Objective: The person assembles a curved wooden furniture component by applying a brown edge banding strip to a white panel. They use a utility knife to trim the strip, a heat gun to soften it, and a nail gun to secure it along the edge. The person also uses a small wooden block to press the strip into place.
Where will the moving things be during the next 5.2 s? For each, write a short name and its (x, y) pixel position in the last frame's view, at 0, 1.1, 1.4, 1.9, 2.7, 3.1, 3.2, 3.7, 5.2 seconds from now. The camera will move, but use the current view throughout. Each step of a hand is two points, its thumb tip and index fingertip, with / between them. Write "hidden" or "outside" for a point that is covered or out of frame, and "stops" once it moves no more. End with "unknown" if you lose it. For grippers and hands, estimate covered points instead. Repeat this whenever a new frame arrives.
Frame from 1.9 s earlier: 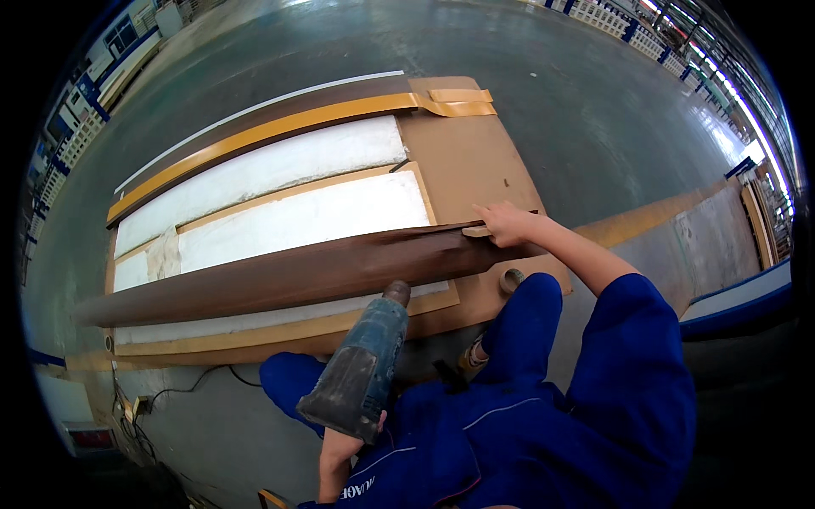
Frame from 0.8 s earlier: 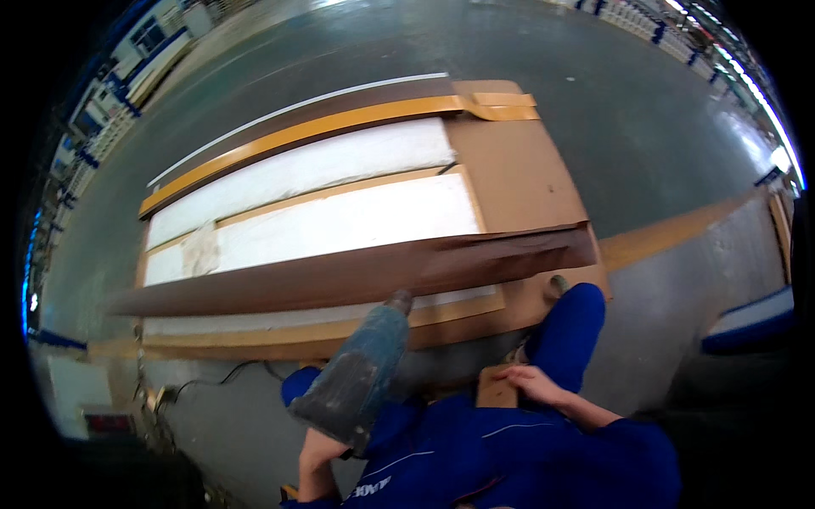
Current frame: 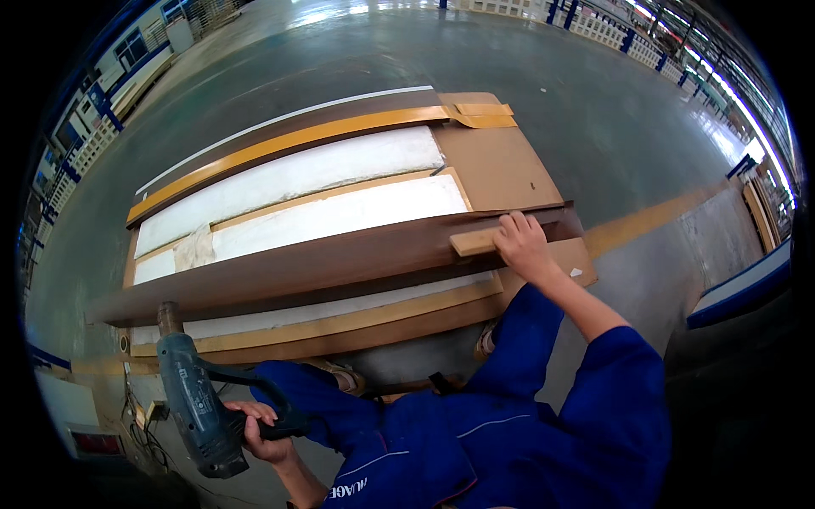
blue heat gun: (195, 397) (255, 378) (263, 388) (269, 384) (275, 378) (290, 373) (299, 372) (347, 355) (380, 327)
small wooden block: (479, 242) (459, 234) (417, 235) (401, 241) (332, 254) (397, 237) (416, 236) (416, 232) (448, 240)
long brown edge banding strip: (337, 263) (324, 270) (316, 266) (307, 270) (312, 268) (311, 271) (313, 272) (321, 267) (334, 278)
left hand: (251, 418)/(235, 403) (301, 410)/(286, 395) (312, 417)/(301, 411) (314, 414)/(303, 407) (313, 410)/(307, 411) (328, 413)/(321, 408) (332, 413)/(326, 408) (360, 401)/(357, 395) (395, 370)/(390, 348)
right hand: (499, 247)/(504, 245) (475, 235)/(456, 209) (438, 239)/(413, 203) (418, 245)/(414, 234) (352, 258)/(353, 245) (421, 246)/(418, 235) (439, 241)/(437, 230) (438, 237)/(436, 224) (468, 241)/(455, 225)

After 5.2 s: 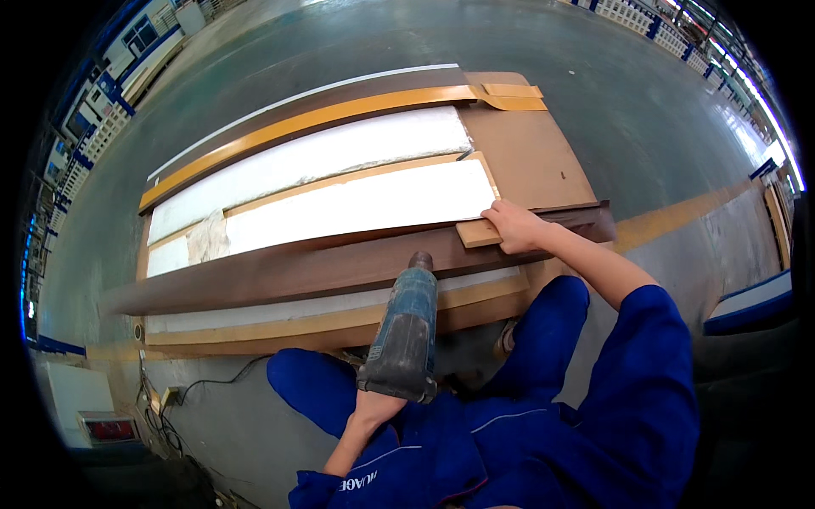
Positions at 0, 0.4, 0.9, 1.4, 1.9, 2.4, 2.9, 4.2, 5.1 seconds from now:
blue heat gun: (406, 331) (383, 343) (331, 349) (313, 361) (295, 370) (251, 362) (204, 358) (206, 367) (190, 363)
small wooden block: (480, 233) (464, 228) (427, 231) (375, 236) (340, 249) (350, 268) (321, 260) (261, 264) (237, 267)
long brown edge banding strip: (357, 265) (336, 260) (289, 263) (278, 264) (265, 272) (270, 277) (250, 275) (225, 277) (209, 278)
left hand: (419, 377)/(415, 353) (396, 386)/(392, 359) (355, 389)/(347, 366) (342, 398)/(332, 383) (326, 414)/(310, 393) (262, 409)/(252, 382) (210, 397)/(208, 373) (221, 403)/(211, 376) (202, 397)/(198, 379)
right hand: (501, 236)/(488, 217) (484, 235)/(465, 211) (447, 237)/(439, 221) (394, 240)/(394, 226) (360, 249)/(360, 236) (371, 270)/(362, 250) (339, 268)/(334, 247) (273, 269)/(274, 248) (246, 271)/(250, 257)

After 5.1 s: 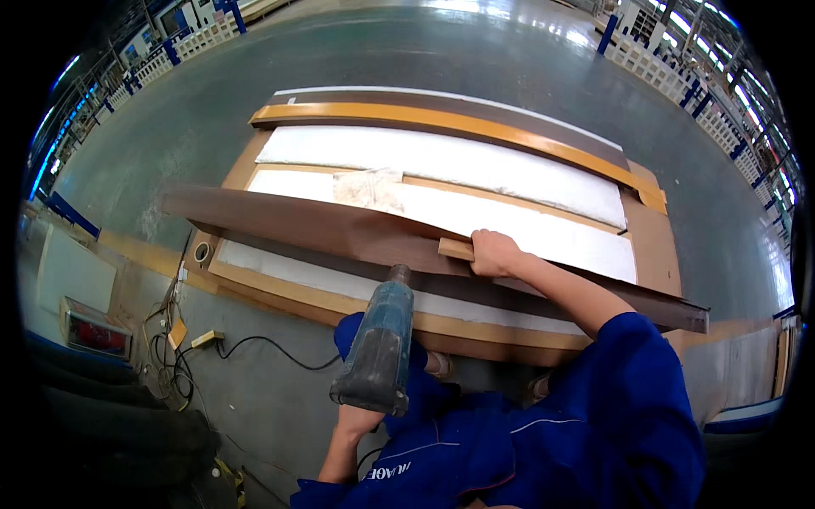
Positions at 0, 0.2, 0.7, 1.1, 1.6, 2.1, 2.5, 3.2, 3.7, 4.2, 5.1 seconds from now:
blue heat gun: (381, 344) (379, 344) (367, 340) (402, 345) (461, 355) (420, 352) (449, 341) (559, 267) (515, 265) (539, 266) (621, 268)
small wooden block: (458, 249) (446, 244) (423, 240) (520, 264) (549, 278) (567, 308) (615, 313) (561, 363) stops
long brown edge banding strip: (415, 246) (412, 243) (416, 245) (455, 256) (502, 266) (593, 280) stops
left hand: (390, 391)/(391, 367) (390, 390)/(388, 366) (386, 386)/(376, 367) (413, 394)/(409, 372) (455, 396)/(460, 369) (423, 396)/(424, 377) (450, 395)/(446, 381) (551, 319)/(550, 309) (508, 316)/(506, 306) (532, 316)/(529, 307) (613, 310)/(607, 303)
right hand: (477, 259)/(480, 246) (465, 253)/(467, 240) (446, 254)/(449, 242) (542, 277)/(544, 264) (570, 288)/(571, 277) (580, 315)/(578, 280) (617, 329)/(624, 300) (559, 376)/(570, 351) (560, 374)/(570, 350) (556, 377)/(567, 350) (553, 378)/(569, 350)

